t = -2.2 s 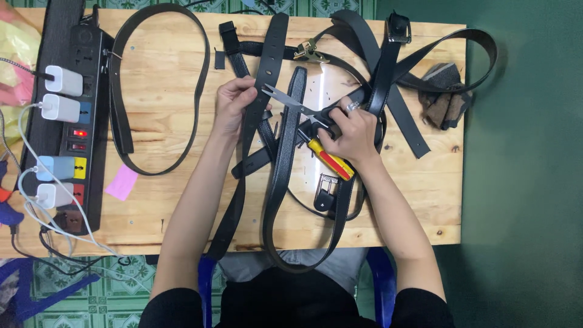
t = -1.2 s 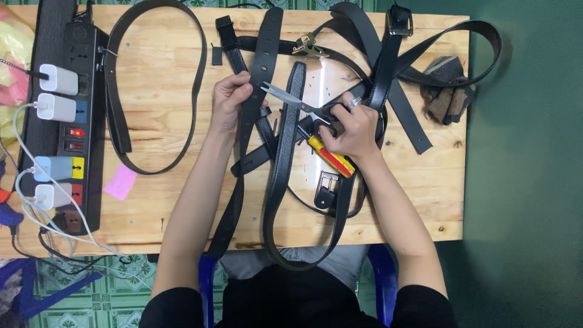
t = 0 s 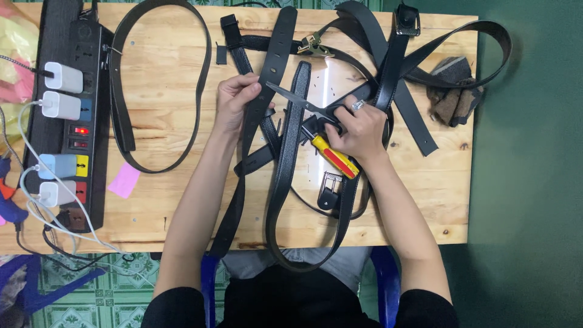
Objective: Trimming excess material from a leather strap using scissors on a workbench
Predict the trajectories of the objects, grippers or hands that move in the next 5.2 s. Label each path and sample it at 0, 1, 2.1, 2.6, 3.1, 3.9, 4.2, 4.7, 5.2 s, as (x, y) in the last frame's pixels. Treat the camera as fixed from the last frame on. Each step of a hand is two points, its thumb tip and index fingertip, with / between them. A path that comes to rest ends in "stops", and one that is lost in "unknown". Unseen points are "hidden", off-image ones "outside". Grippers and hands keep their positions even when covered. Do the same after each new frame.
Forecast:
black leather strap with punched holes: (249, 128) (251, 128) (250, 127) (246, 126) (243, 126) (245, 128) (242, 127) (237, 126) (237, 127)

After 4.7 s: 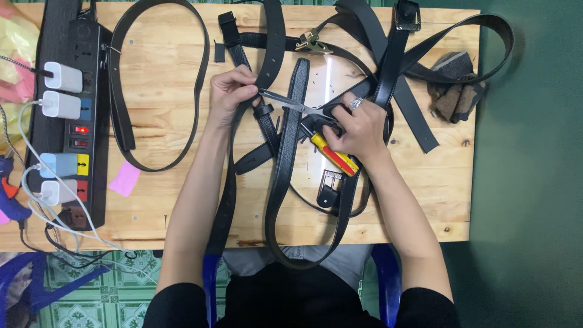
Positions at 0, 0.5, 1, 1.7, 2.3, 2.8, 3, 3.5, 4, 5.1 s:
black leather strap with punched holes: (235, 125) (235, 126) (243, 127) (240, 126) (243, 127) (242, 127) (243, 127) (244, 128) stops

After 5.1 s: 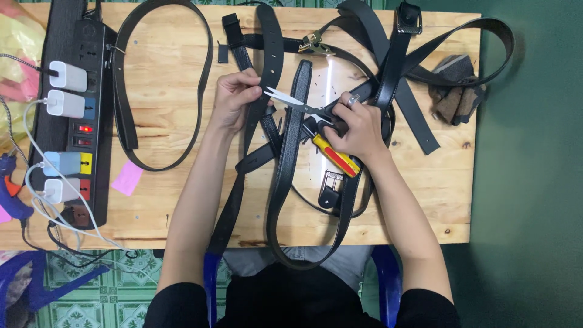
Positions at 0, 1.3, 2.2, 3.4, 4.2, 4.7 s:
black-handled scissors: (306, 108) (306, 110) (312, 103) (309, 108) (320, 98) (399, 89)
black leather strap with punched holes: (251, 127) (252, 128) (245, 127) (255, 128) (266, 120) (320, 120)
left hand: (268, 92)/(264, 80) (267, 95)/(263, 82) (259, 83)/(263, 67) (264, 99)/(263, 69) (260, 84)/(257, 54) (328, 108)/(325, 81)
right hand: (321, 126)/(337, 120) (321, 129)/(337, 123) (326, 122)/(341, 119) (323, 125)/(338, 121) (335, 118)/(349, 114) (344, 102)/(361, 105)

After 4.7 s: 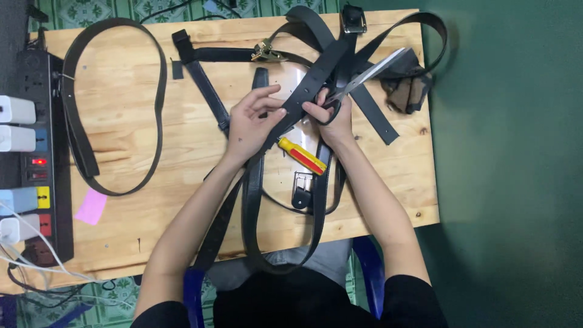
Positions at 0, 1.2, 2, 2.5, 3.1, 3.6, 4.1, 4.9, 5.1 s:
black-handled scissors: (351, 87) (264, 107) stops
black leather strap with punched holes: (281, 124) (225, 128) (220, 127) (220, 129) (219, 130) (213, 131) (209, 133) stops
left hand: (284, 112)/(278, 87) (219, 95)/(218, 86) (220, 97)/(218, 86) (221, 100)/(218, 86) (218, 101)/(219, 89) (217, 105)/(222, 92) (215, 103)/(219, 94) (215, 104)/(220, 98) (217, 105)/(222, 99)
right hand: (302, 105)/(319, 105) (280, 127)/(293, 119) (281, 124)/(294, 121) (278, 126)/(292, 121) (280, 126)/(294, 119) stops

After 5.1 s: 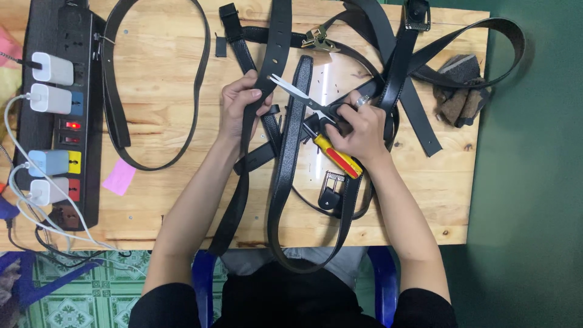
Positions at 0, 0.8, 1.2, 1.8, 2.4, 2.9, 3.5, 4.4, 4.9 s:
black-handled scissors: (312, 103) (311, 103) (310, 104) (309, 103) (312, 101) (311, 105) (311, 103) (332, 99) (311, 106)

